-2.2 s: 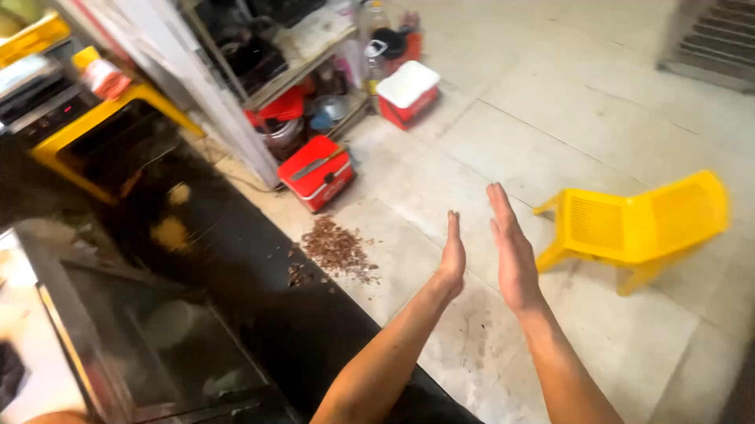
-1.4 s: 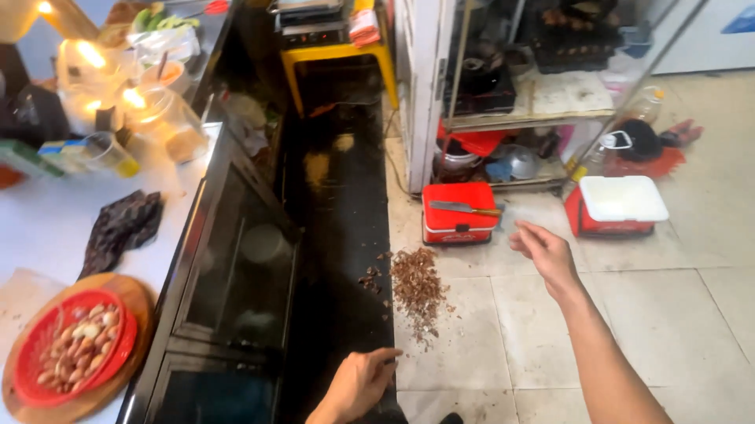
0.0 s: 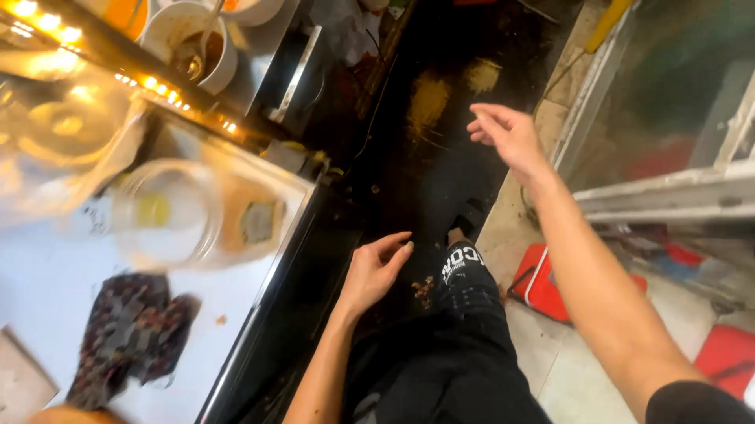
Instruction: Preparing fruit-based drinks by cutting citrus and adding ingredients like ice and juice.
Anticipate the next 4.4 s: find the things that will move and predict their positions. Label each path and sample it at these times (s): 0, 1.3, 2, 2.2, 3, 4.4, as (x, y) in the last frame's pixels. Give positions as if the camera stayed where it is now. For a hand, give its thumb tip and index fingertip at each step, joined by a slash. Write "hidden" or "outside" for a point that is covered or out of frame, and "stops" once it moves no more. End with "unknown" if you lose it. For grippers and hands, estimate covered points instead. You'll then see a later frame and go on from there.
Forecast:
small peeled shallot: hidden hidden (235, 247) (162, 364) hidden hidden
left hand: (408, 249)/(408, 236) (425, 127)/(430, 124) (211, 276)/(238, 260) outside/(179, 406) outside unknown
right hand: (481, 114)/(475, 107) (476, 114)/(472, 110) (250, 258)/(230, 250) (170, 372)/(162, 356) outside outside

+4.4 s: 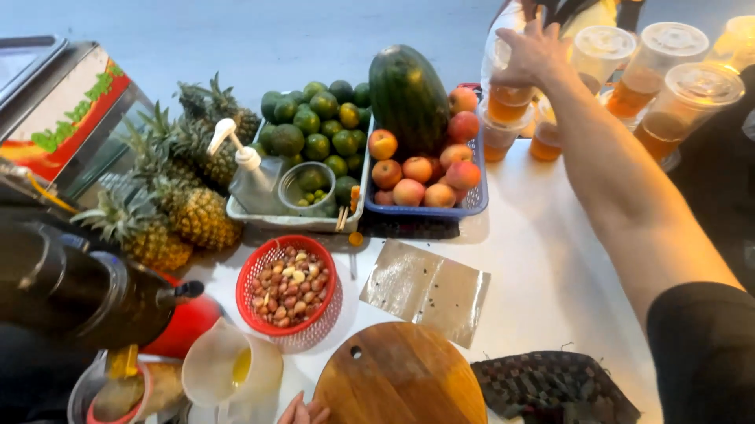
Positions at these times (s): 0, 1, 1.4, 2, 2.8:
plastic cup of tea: (511, 88) (346, 382) (365, 348) stops
clear plastic lid: (514, 53) (324, 381) (527, 314) (538, 312) (538, 312)
right hand: (501, 78)/(501, 29) (304, 421)/(325, 330) (532, 285)/(532, 269) (560, 289)/(574, 270) (537, 294)/(545, 271)

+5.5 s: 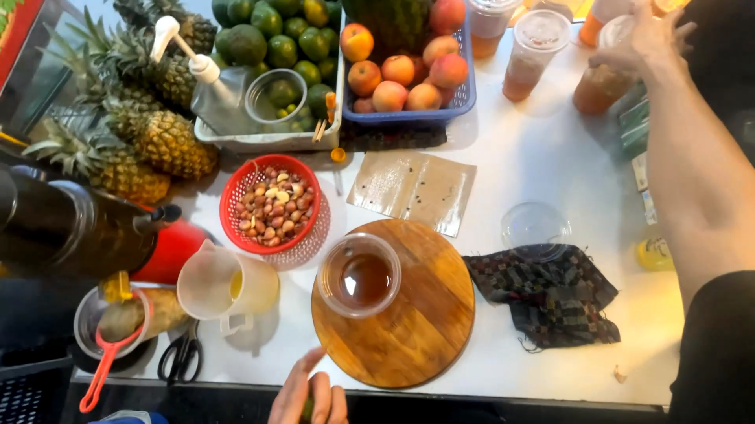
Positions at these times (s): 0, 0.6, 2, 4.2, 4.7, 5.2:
plastic cup of tea with passion fruit pulp: (608, 73) (444, 329) hidden (594, 374) stops
clear plastic lid: (622, 38) (470, 300) hidden hidden outside outside
dark checkered cloth: (545, 292) (545, 292) (545, 292) (545, 292) (678, 301) (696, 330)
handful of small green citrus: (309, 406) hidden outside outside outside (676, 398)
left hand: (300, 378)/(326, 350) (466, 366)/(439, 297) outside outside (736, 370)/(693, 338) (697, 341)/(692, 368)
right hand: (597, 64)/outside (431, 329)/(446, 260) outside outside outside outside

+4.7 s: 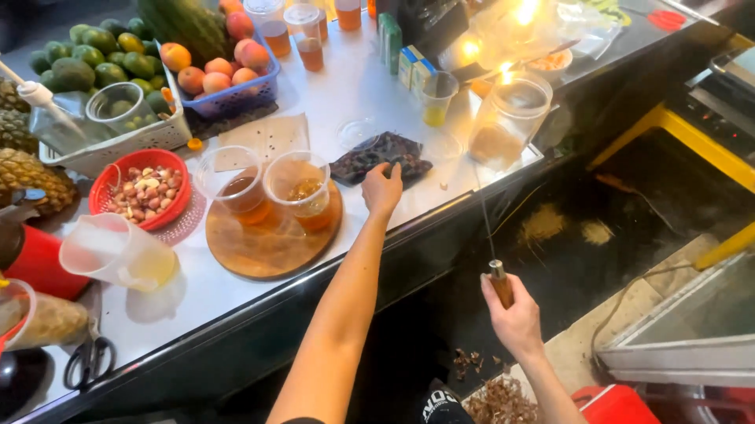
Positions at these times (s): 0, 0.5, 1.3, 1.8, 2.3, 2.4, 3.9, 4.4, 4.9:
wooden-handled knife: (491, 241) (410, 124) (389, 160) (465, 172) (316, 141) (273, 192) outside outside outside
handful of small green citrus: (395, 305) (384, 196) (384, 182) (361, 237) (328, 316) (307, 351) outside outside outside
left hand: (398, 167)/(387, 169) (369, 161)/(380, 178) (396, 141)/(383, 158) (385, 148)/(375, 167) (317, 272)/(340, 264) (286, 318)/(308, 301) outside outside outside
right hand: (485, 286)/(491, 280) (433, 177)/(448, 144) (423, 199)/(420, 155) (500, 220)/(510, 166) (371, 216)/(350, 211) (341, 254)/(324, 257) outside unknown

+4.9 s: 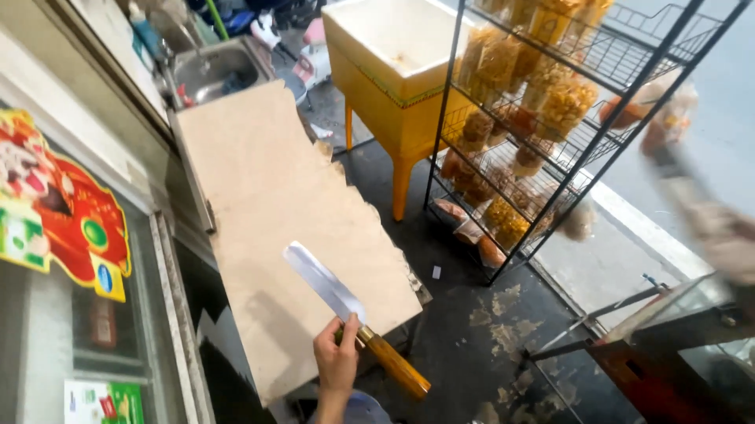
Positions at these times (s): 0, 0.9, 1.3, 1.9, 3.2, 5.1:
wooden-handled knife: (348, 312) (269, 289) (354, 244) (281, 223) (319, 224) outside
handful of small green citrus: (339, 336) (291, 315) hidden hidden hidden outside
left hand: (354, 317)/(365, 331) (295, 296)/(308, 309) (335, 279)/(332, 244) (293, 245)/(288, 215) (303, 271)/(295, 234) outside

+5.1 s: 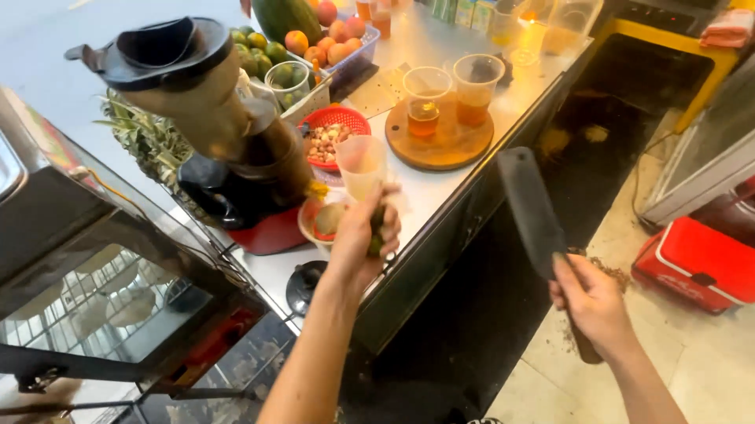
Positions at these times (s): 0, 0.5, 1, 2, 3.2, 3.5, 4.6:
wooden-handled knife: (544, 238) (569, 128) (584, 62) (519, 33) (461, 22) (501, 24) (504, 36)
handful of small green citrus: (376, 230) hidden hidden hidden (475, 11) (502, 47) (491, 62)
left hand: (374, 184)/(392, 186) (304, 44)/(308, 51) (306, 104)/(289, 100) (295, 111)/(289, 108) outside/(455, 2) (493, 36)/(485, 40) (486, 48)/(478, 54)

